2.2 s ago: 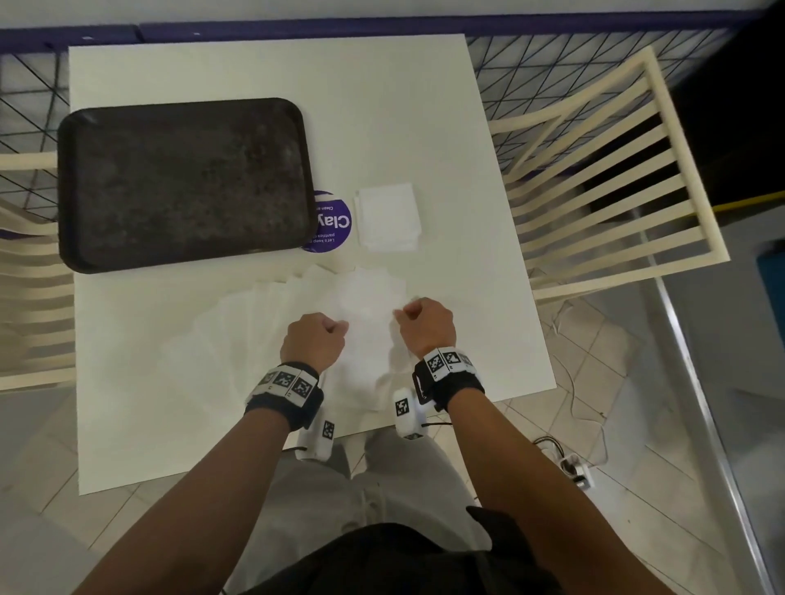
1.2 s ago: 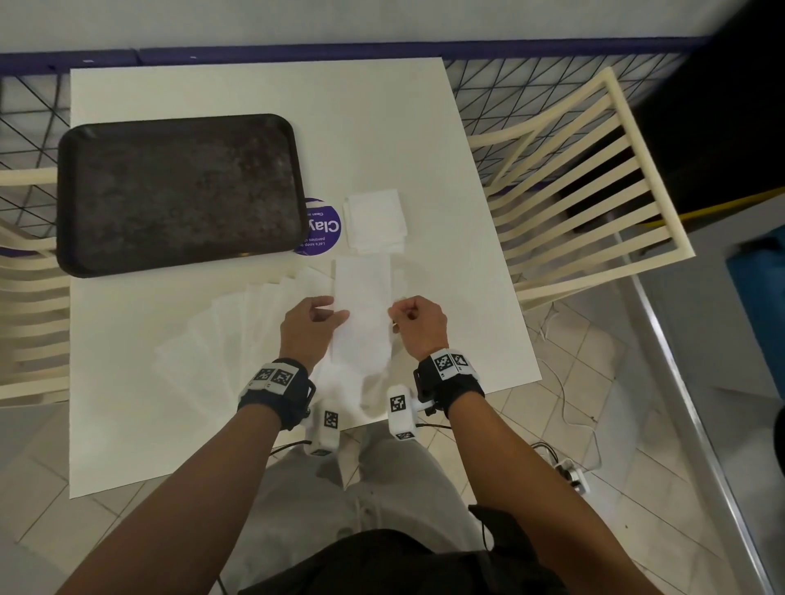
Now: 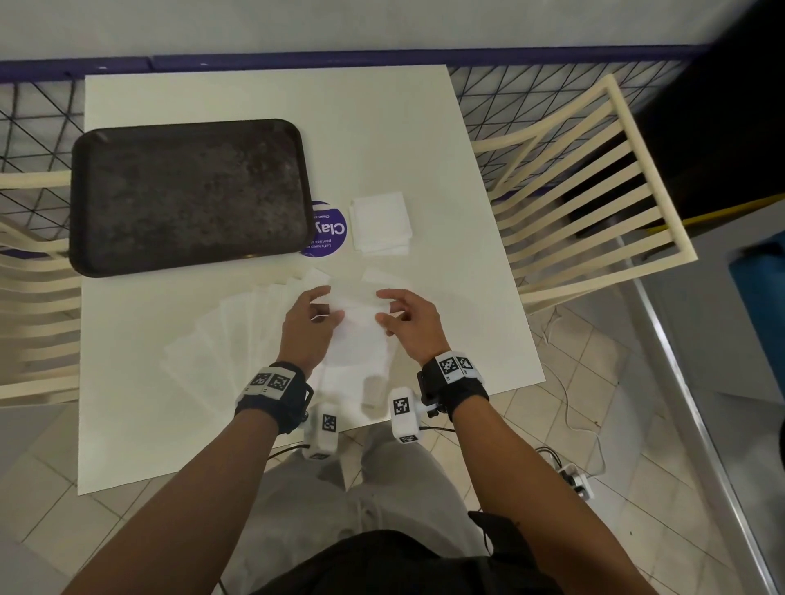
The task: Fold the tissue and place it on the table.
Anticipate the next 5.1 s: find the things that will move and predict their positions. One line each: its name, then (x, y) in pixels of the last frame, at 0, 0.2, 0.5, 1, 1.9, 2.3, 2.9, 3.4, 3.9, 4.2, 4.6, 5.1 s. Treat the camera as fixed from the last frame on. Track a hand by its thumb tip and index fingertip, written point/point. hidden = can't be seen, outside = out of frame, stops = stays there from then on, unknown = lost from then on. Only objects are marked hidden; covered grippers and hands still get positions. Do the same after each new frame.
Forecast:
white tissue: (358, 334) (358, 327) (355, 322) (353, 320) (351, 323) (352, 313) (388, 209) (382, 214) stops
white tissue: hidden hidden hidden hidden hidden hidden (381, 315) (381, 315) (369, 309) (375, 320) (372, 309) (359, 316)
left hand: (339, 310)/(329, 290) (341, 307)/(340, 289) (339, 301)/(342, 297) (340, 299)/(341, 301) (330, 292)/(332, 299) (324, 284)/(326, 290) (332, 300)/(337, 303) (335, 303)/(340, 305) (343, 305)/(339, 308) (347, 313)/(346, 316) (348, 304)/(342, 295) (334, 290)/(336, 272)
right hand: (378, 317)/(379, 295) (377, 312)/(375, 298) (377, 305)/(374, 299) (369, 301)/(370, 297) (378, 293)/(378, 293) (370, 315)/(376, 319) (406, 215)/(410, 213) (406, 232)/(414, 228) (392, 317)/(392, 323) (397, 330)/(397, 333) (391, 320)/(397, 320) (375, 309)/(386, 271)

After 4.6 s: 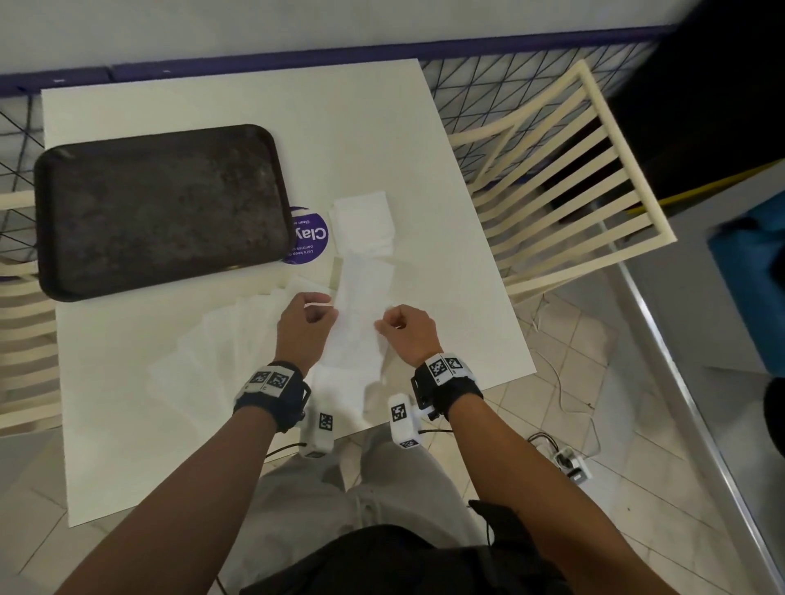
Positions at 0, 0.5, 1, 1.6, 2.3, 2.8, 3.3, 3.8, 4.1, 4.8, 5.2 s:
white tissue: (358, 314) (345, 322) (340, 325) (337, 327) (343, 322) (346, 305) (363, 217) stops
white tissue: hidden hidden hidden hidden hidden hidden (357, 347) (357, 347) (357, 347) (357, 339) (357, 330)
left hand: (334, 310)/(326, 302) (317, 297)/(318, 279) (324, 299)/(326, 291) (328, 301)/(329, 301) (312, 291)/(316, 293) (313, 277)/(316, 279) (308, 290)/(313, 294) (325, 315)/(326, 315) (338, 332)/(329, 329) (326, 326)/(324, 328) (333, 318)/(328, 310)
right hand: (378, 322)/(384, 322) (361, 313)/(370, 274) (358, 303)/(358, 298) (335, 303)/(340, 297) (371, 290)/(368, 289) (363, 296)/(365, 296) (383, 207)/(386, 208) (395, 265)/(387, 257) (395, 317)/(395, 320) (375, 324)/(384, 327) (379, 316)/(386, 322)

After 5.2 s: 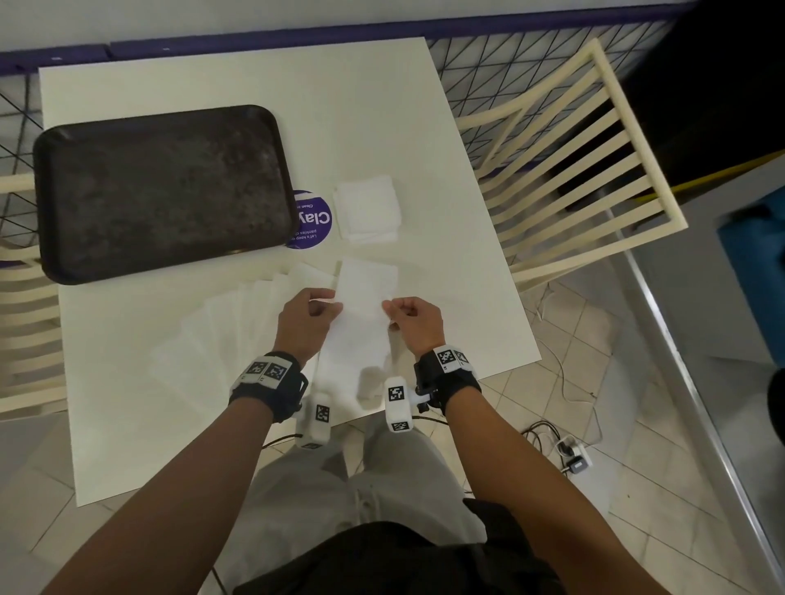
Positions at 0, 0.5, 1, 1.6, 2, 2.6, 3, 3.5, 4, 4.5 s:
white tissue: (362, 317) (350, 319) (348, 325) (348, 318) (353, 309) (363, 244) (372, 201) stops
left hand: (337, 304)/(333, 296) (333, 292)/(333, 279) (331, 297)/(332, 296) (336, 285)/(339, 289) (323, 278)/(330, 281) (318, 263)/(321, 264) (312, 278)/(318, 280) (320, 293)/(325, 295) (336, 327)/(332, 324) (342, 326)/(338, 321)
right hand: (384, 303)/(391, 308) (367, 303)/(374, 282) (368, 299)/(364, 294) (348, 282)/(352, 288) (373, 277)/(372, 277) (386, 238)/(390, 233) (393, 193)/(396, 192) (401, 258)/(392, 252) (389, 322)/(391, 325) (394, 310)/(396, 307)

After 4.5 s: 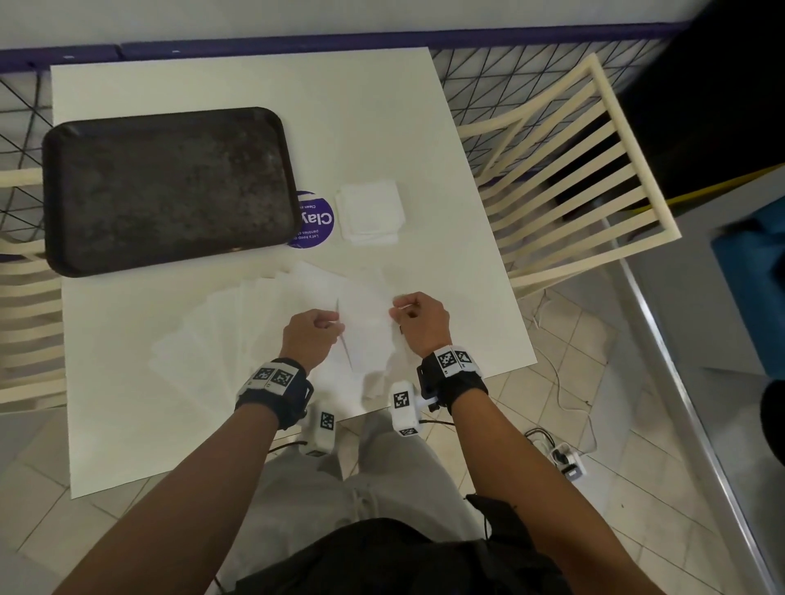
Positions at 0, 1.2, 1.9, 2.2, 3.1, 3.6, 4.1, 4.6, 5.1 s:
white tissue: (367, 325) (352, 310) (347, 308) (352, 309) (356, 281) (372, 196) (373, 203) stops
left hand: (341, 324)/(337, 320) (335, 284)/(338, 284) (328, 280)/(328, 286) (326, 277)/(328, 283) (324, 254)/(325, 256) (321, 283)/(326, 288) (327, 300)/(329, 304) (343, 327)/(334, 329) (334, 304)/(331, 306)
right hand: (393, 309)/(395, 307) (373, 289)/(372, 285) (357, 281)/(357, 283) (374, 279)/(374, 277) (380, 284)/(383, 286) (397, 193)/(399, 193) (402, 239)/(401, 233) (386, 324)/(387, 332) (396, 314)/(397, 314)

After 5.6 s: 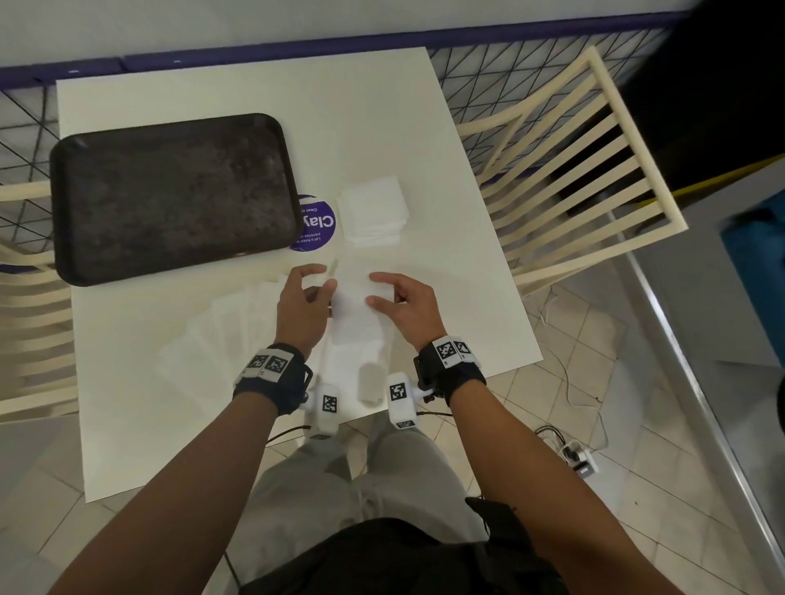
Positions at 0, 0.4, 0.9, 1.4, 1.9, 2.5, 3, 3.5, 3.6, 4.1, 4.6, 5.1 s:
white tissue: (358, 307) (358, 315) (351, 314) (353, 303) (356, 273) (374, 197) (375, 205) stops
white tissue: hidden hidden hidden hidden hidden (361, 350) (361, 350) (361, 350) (361, 350) (364, 349) (361, 334) (348, 294)
left hand: (330, 279)/(324, 271) (344, 292)/(342, 286) (340, 285)/(344, 288) (322, 273)/(328, 277) (318, 257)/(319, 259) (321, 292)/(324, 291) (324, 302)/(328, 303) (344, 337)/(333, 340) (343, 338)/(335, 343) (344, 336)/(335, 332) (339, 306)/(337, 307) (324, 270)/(316, 261)
right hand: (369, 298)/(375, 275) (374, 288)/(372, 285) (350, 286)/(354, 289) (374, 271)/(373, 275) (377, 268)/(384, 272) (391, 190)/(395, 186) (403, 240)/(398, 235) (379, 330)/(389, 339) (383, 332)/(389, 337) (389, 335)/(389, 337) (396, 308)/(400, 307) (362, 289)/(368, 268)

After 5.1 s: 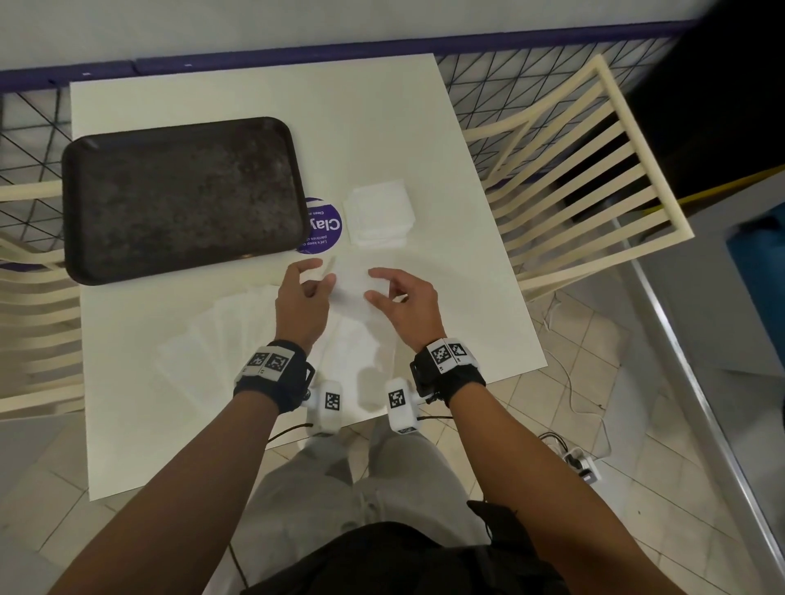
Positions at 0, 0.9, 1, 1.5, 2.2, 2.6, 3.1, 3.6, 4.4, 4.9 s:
white tissue: (353, 297) (348, 305) (348, 306) (351, 301) (380, 206) stops
white tissue: hidden hidden hidden hidden (365, 347) (365, 347) (365, 347) (364, 352) (380, 322) (369, 307)
left hand: (330, 273)/(322, 263) (342, 278)/(341, 279) (341, 277)/(338, 279) (324, 272)/(327, 272) (330, 286)/(334, 290) (327, 290)/(331, 294) (331, 325)/(337, 331) (336, 338)/(342, 339) (338, 321)/(338, 318) (351, 302)/(350, 283)
right hand: (368, 292)/(374, 271) (348, 281)/(354, 281) (352, 277)/(355, 283) (376, 265)/(381, 264) (405, 203)/(407, 201) (400, 203)/(407, 197) (402, 297)/(400, 298) (386, 330)/(393, 330) (403, 306)/(406, 304) (383, 290)/(394, 264)

